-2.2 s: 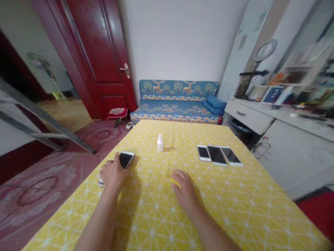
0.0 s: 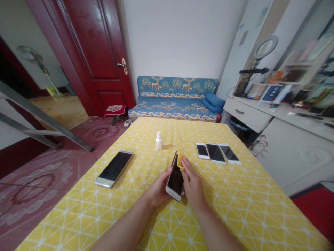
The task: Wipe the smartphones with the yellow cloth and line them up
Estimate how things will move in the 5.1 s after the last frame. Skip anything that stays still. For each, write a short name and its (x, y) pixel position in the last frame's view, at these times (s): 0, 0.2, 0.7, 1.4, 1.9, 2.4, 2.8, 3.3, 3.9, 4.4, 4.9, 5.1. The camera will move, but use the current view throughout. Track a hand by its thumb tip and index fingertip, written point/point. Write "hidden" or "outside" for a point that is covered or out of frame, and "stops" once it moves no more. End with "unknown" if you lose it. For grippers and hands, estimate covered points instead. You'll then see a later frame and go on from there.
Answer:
yellow cloth: (181, 160) (187, 161) (176, 166) (165, 178) (170, 175) (194, 169) (199, 169) (196, 173) (191, 168) (177, 166) (161, 180) (167, 177)
white smartphone in red-brown case: (176, 178) (177, 180) (174, 187) (168, 166) (168, 168) (174, 180) (183, 178) (177, 183) (177, 184) (174, 184) (165, 166) (161, 168)
left hand: (172, 168)/(181, 172) (175, 171)/(185, 173) (177, 170)/(187, 179) (162, 162)/(176, 168) (163, 164)/(168, 163) (169, 168)/(175, 164) (185, 196)/(182, 164) (178, 176)/(191, 178) (177, 172)/(189, 178) (172, 168)/(180, 171) (158, 161)/(175, 169) (153, 160)/(168, 162)
right hand: (183, 171)/(181, 159) (189, 168)/(188, 157) (183, 175)/(176, 164) (172, 189)/(163, 185) (177, 187)/(170, 181) (195, 172)/(193, 168) (200, 172)/(197, 168) (200, 167)/(198, 165) (191, 172)/(189, 160) (179, 183)/(173, 174) (167, 198)/(156, 196) (175, 191)/(165, 189)

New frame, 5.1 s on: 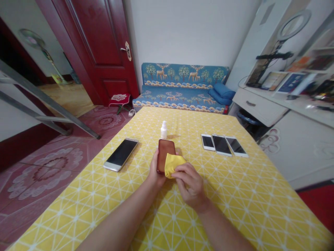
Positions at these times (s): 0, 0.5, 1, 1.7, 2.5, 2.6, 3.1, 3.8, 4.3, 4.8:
yellow cloth: (173, 165) (185, 158) (189, 155) (173, 164) (175, 178) stops
white smartphone in red-brown case: (166, 156) (175, 167) (177, 165) (168, 148) (167, 168) (170, 166) (215, 169) (209, 164) (210, 159) (210, 159)
left hand: (158, 148)/(173, 151) (173, 154)/(184, 160) (176, 156)/(178, 159) (165, 149)/(163, 145) unknown
right hand: (180, 177)/(171, 175) (188, 168)/(181, 163) (193, 162)/(188, 157) (175, 179)/(168, 180) (177, 172)/(173, 171) (180, 170)/(175, 172) (220, 176)/(219, 170) (206, 177)/(208, 164) (213, 168)/(215, 157) (222, 156)/(219, 151)

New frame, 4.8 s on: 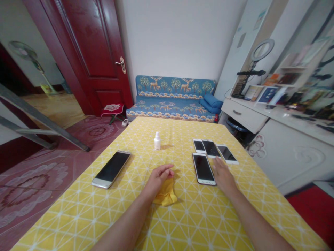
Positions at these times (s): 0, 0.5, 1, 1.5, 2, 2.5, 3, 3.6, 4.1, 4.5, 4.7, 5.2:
yellow cloth: (166, 194) (166, 194) (166, 194) (166, 194) (166, 194) (166, 194) (166, 194) (166, 194) (162, 188) (198, 167) (194, 166) (170, 177)
large gold smartphone: (112, 168) (112, 168) (112, 168) (112, 168) (112, 168) (112, 168) (115, 165) (115, 164) (140, 161) (165, 174) (172, 178) (165, 165)
white smartphone: (227, 154) (227, 154) (225, 152) (221, 147) stops
left hand: (172, 170)/(174, 166) (172, 170)/(173, 166) (171, 170)/(173, 166) (172, 170)/(173, 166) (169, 168)/(171, 166) (171, 170)/(173, 167) (129, 159)/(116, 150) (126, 161)/(110, 151) (142, 154)/(138, 150) (161, 164)/(171, 163) (161, 164)/(175, 162) (160, 164)/(171, 165)
right hand: (214, 165)/(212, 160) (198, 182)/(194, 170) (221, 163)/(230, 160) (217, 159)/(222, 156) (194, 171)/(192, 162) (206, 157)/(208, 155) (217, 164)/(212, 162) (198, 170)/(194, 172) (168, 197)/(161, 189) (198, 167)/(194, 167) (197, 169)/(195, 163) (169, 201)/(160, 192)

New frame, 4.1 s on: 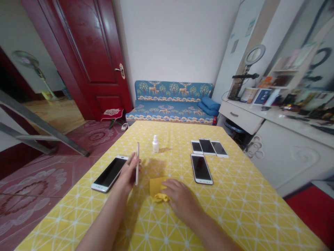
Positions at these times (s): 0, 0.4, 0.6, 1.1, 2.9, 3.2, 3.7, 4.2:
yellow cloth: (158, 190) (193, 169) (189, 167) (165, 178) (153, 187) (164, 177) (173, 169) (187, 166)
large gold smartphone: (138, 164) (162, 176) (169, 180) (162, 168) hidden (160, 174) (178, 197) (182, 191)
left hand: (140, 157)/(137, 154) (159, 167)/(169, 166) (159, 166)/(173, 164) (158, 167)/(168, 167) unknown
right hand: (166, 200)/(159, 192) (195, 169)/(192, 169) (194, 171)/(193, 165) (166, 203)/(157, 194) (160, 212)/(145, 200) (168, 192)/(162, 176) (177, 178)/(171, 165) (192, 169)/(188, 162)

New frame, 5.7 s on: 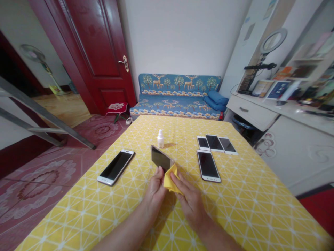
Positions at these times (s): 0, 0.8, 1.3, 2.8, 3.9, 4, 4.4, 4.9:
yellow cloth: (172, 179) (173, 181) (174, 178) (174, 207) stops
large gold smartphone: (162, 160) (165, 169) hidden (176, 163) (227, 169) (227, 169) (225, 167) (225, 167)
right hand: (176, 191)/(172, 174) (171, 193)/(166, 177) (163, 202)/(163, 173) (185, 177)/(184, 168) (228, 182)/(233, 174) (226, 182)/(232, 174) (224, 179)/(229, 173) (219, 173)/(224, 166)

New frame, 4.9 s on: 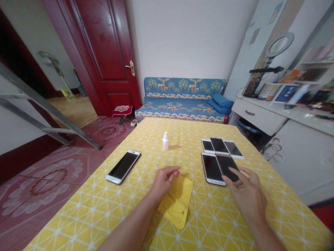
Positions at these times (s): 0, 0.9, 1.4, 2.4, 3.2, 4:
yellow cloth: (177, 201) (175, 195) (199, 177) (182, 183) (192, 176) (183, 180)
white smartphone with pink back: (124, 167) (132, 162) (159, 168) (186, 167) (190, 202) (178, 164)
left hand: (177, 171)/(180, 168) (139, 162)/(132, 153) (159, 160)/(163, 161) (180, 175)/(186, 177) (187, 183)/(195, 186) (172, 164)/(187, 174)
right hand: (224, 176)/(229, 169) (176, 199)/(172, 201) (206, 176)/(204, 173) (188, 188)/(179, 175) (197, 182)/(188, 172) (187, 195)/(177, 186)

